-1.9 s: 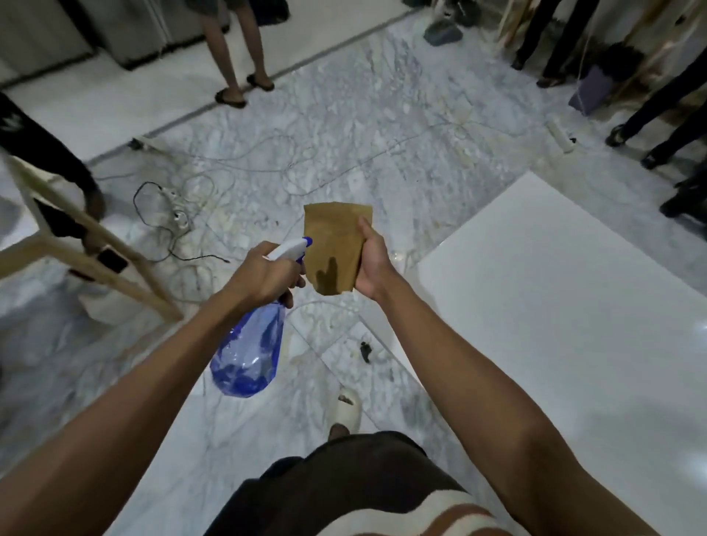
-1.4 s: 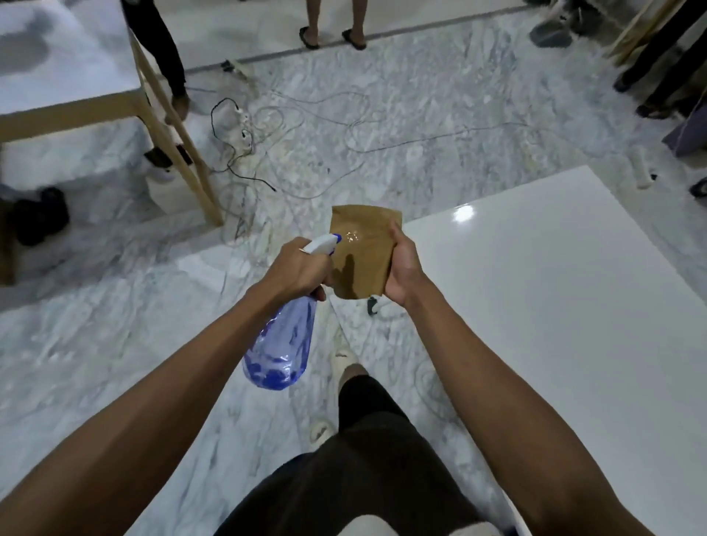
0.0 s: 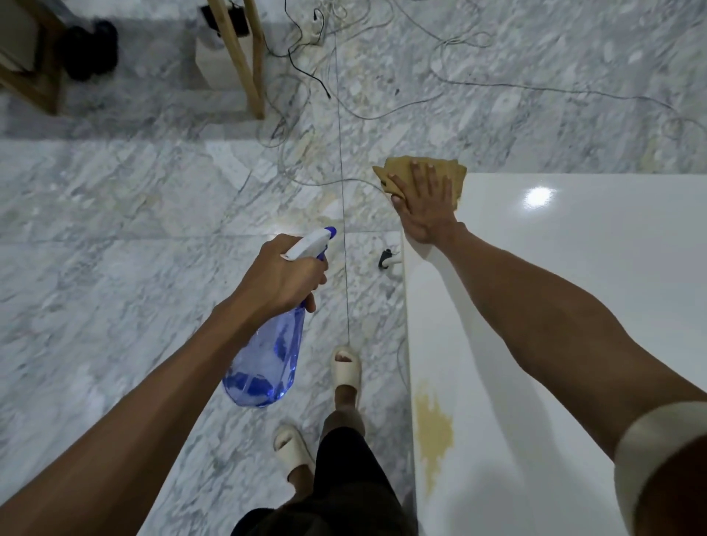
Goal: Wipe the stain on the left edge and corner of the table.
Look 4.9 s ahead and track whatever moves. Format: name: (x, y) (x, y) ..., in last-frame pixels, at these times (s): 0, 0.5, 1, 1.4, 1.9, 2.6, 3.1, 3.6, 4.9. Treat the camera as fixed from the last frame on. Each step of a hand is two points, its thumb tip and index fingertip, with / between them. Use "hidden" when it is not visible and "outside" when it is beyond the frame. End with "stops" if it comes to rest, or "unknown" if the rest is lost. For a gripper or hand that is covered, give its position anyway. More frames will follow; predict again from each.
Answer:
blue spray bottle: (273, 340) (231, 420) outside outside outside outside outside outside outside
tan cleaning cloth: (422, 180) (426, 220) (438, 363) (447, 483) outside outside outside outside outside
left hand: (313, 263)/(316, 273) (274, 339)/(284, 345) (274, 496)/(279, 502) outside outside outside outside outside outside
right hand: (396, 199)/(398, 180) (400, 242)/(412, 213) (406, 393)/(416, 344) (413, 509)/(423, 463) outside outside outside outside outside

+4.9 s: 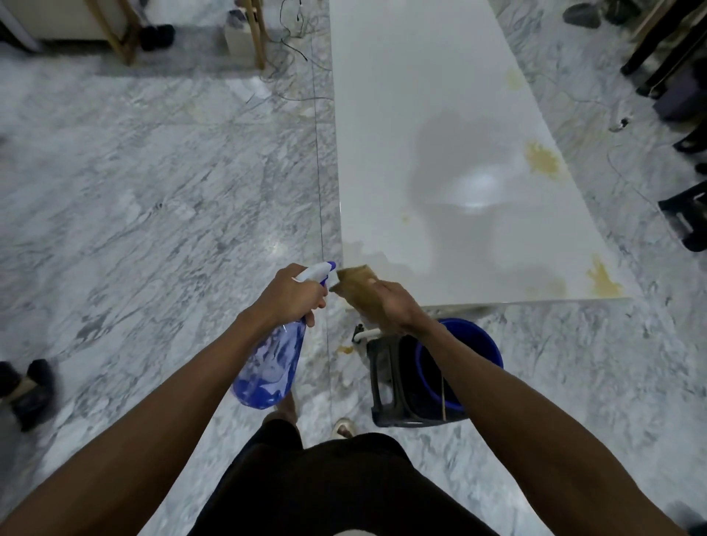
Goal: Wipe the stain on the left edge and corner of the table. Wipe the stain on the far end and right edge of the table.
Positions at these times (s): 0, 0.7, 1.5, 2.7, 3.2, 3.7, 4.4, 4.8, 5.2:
blue spray bottle: (275, 351) (273, 267) (301, 243) (305, 290) (325, 193) (339, 173) (302, 107) (277, 28) outside
tan cleaning cloth: (359, 290) (332, 221) (399, 198) (393, 243) (410, 201) (424, 204) (372, 114) (338, 31) outside
left hand: (328, 274)/(323, 299) (318, 211)/(308, 227) (332, 199)/(328, 212) (364, 227)/(353, 250) (384, 173)/(375, 179) (404, 164)/(388, 171) (347, 88)/(339, 85) (320, 6)/(312, 14) outside
right hand: (371, 278)/(365, 285) (348, 199)/(329, 210) (382, 213)/(382, 197) (421, 222)/(393, 228) (440, 189)/(414, 191) (455, 194)/(432, 198) (396, 98)/(376, 106) (356, 15)/(341, 25) outside

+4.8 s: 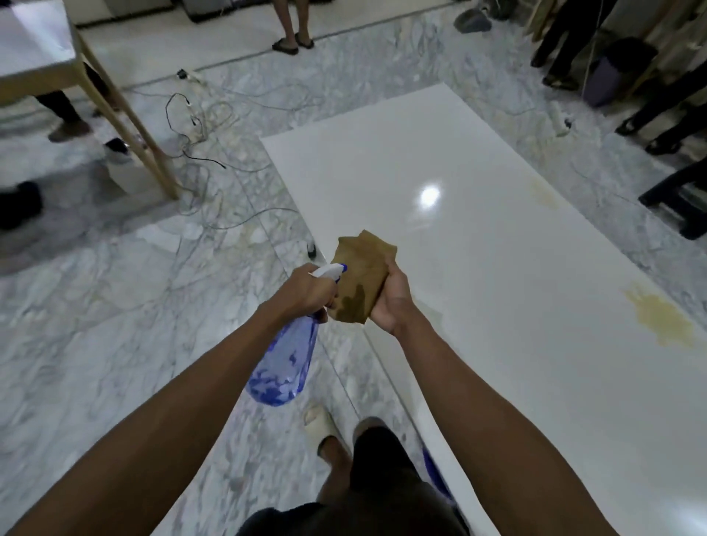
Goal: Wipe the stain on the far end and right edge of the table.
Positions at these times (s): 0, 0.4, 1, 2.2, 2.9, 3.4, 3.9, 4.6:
blue spray bottle: (287, 349) (242, 250) (210, 214) (241, 274) (286, 354) (316, 442) outside outside
tan cleaning cloth: (360, 276) (300, 203) (272, 142) (288, 167) (324, 235) (364, 303) (429, 415) outside
left hand: (337, 277)/(331, 297) (268, 189)/(267, 202) (216, 170)/(219, 182) (246, 228)/(250, 231) (293, 301)/(295, 304) (325, 377)/(330, 376) (386, 525)/(389, 524) outside
right hand: (385, 252)/(356, 259) (311, 178)/(293, 191) (261, 158)/(262, 147) (276, 169)/(280, 146) (310, 241)/(313, 211) (348, 310)/(351, 277) (410, 420)/(412, 381) outside

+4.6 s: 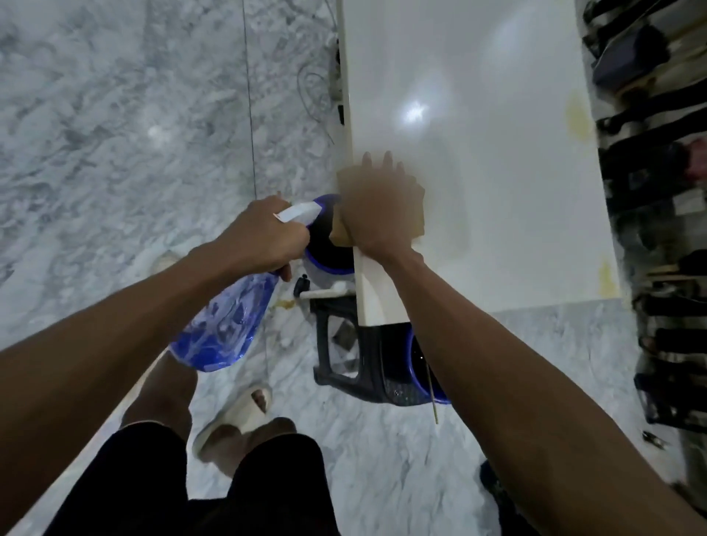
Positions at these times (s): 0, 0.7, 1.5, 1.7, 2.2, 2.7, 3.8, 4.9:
blue spray bottle: (232, 309) (248, 405) (401, 293) (477, 157) (560, 58) (614, 157) (600, 207) (508, 142)
tan cleaning cloth: (378, 207) (384, 308) (529, 297) (594, 222) (624, 195) (647, 249) (614, 270) (559, 274)
left hand: (295, 235)/(295, 242) (332, 323)/(330, 322) (565, 214)/(533, 232) (651, 123)/(601, 151) (689, 97)/(677, 87) (703, 190)/(688, 188) (648, 216)/(623, 224) (572, 188)/(548, 190)
right hand: (346, 203)/(371, 157) (339, 314)/(381, 261) (612, 283)/(559, 257) (687, 239)/(633, 202) outside/(666, 193) outside/(665, 238) (608, 246)/(619, 246) (541, 245)/(556, 258)

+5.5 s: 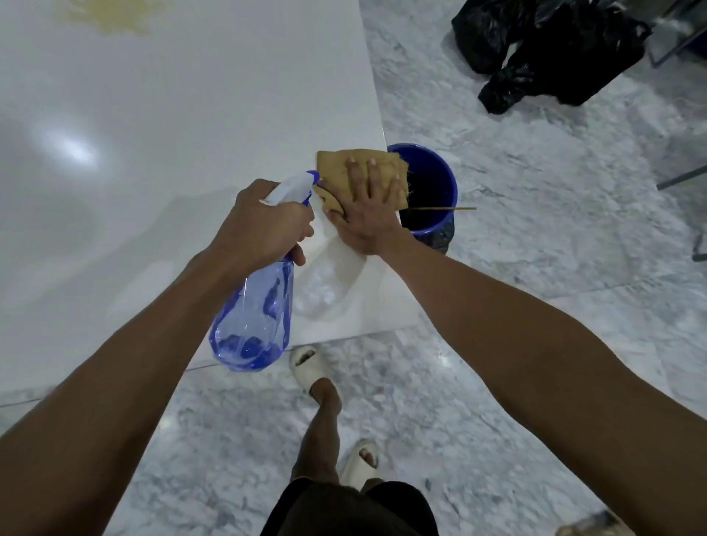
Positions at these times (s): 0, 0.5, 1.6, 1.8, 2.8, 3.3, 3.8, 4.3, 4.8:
blue spray bottle: (258, 301) (304, 468) (330, 309) (340, 231) (355, 28) (339, 66) (357, 95) (386, 208) (414, 322)
tan cleaning cloth: (361, 180) (391, 311) (459, 159) (468, 97) outside outside (341, 6) (359, 91) (374, 182)
left hand: (301, 210)/(299, 224) (345, 389)/(344, 382) (417, 197)/(417, 204) (426, 106)/(423, 119) outside (333, 8)/(348, 1) (357, 33)/(369, 31) (394, 131)/(387, 123) (423, 246)/(409, 232)
right hand: (328, 206)/(327, 174) (357, 348)/(352, 306) (544, 102)/(450, 121) (553, 39)/(461, 59) outside outside (325, 31)/(319, 16) (338, 129)/(336, 100) (353, 224)/(343, 202)

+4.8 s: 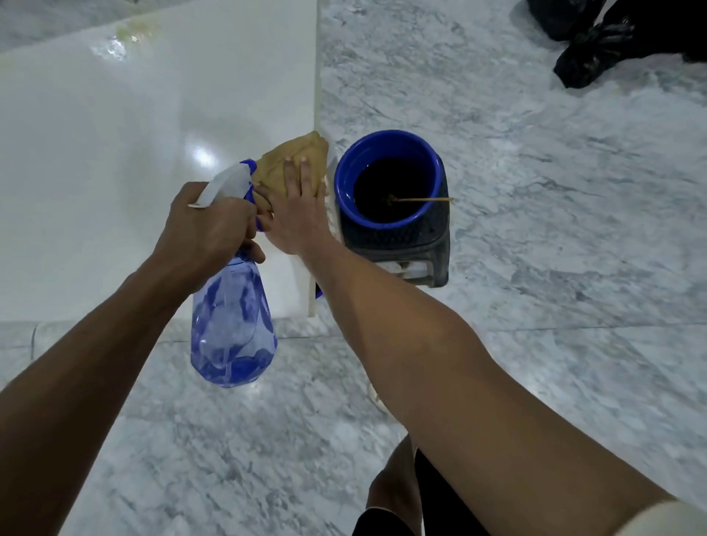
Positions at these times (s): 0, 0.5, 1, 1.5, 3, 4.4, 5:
blue spray bottle: (233, 303) (261, 389) (281, 491) outside outside outside outside
tan cleaning cloth: (291, 168) (290, 242) (289, 298) (357, 360) outside outside outside
left hand: (239, 226)/(247, 213) (254, 309)/(253, 295) (259, 399)/(271, 369) (281, 427)/(309, 405) outside outside outside
right hand: (260, 209)/(262, 188) (257, 296)/(259, 261) (274, 354)/(265, 326) (358, 334)/(334, 354) outside outside outside

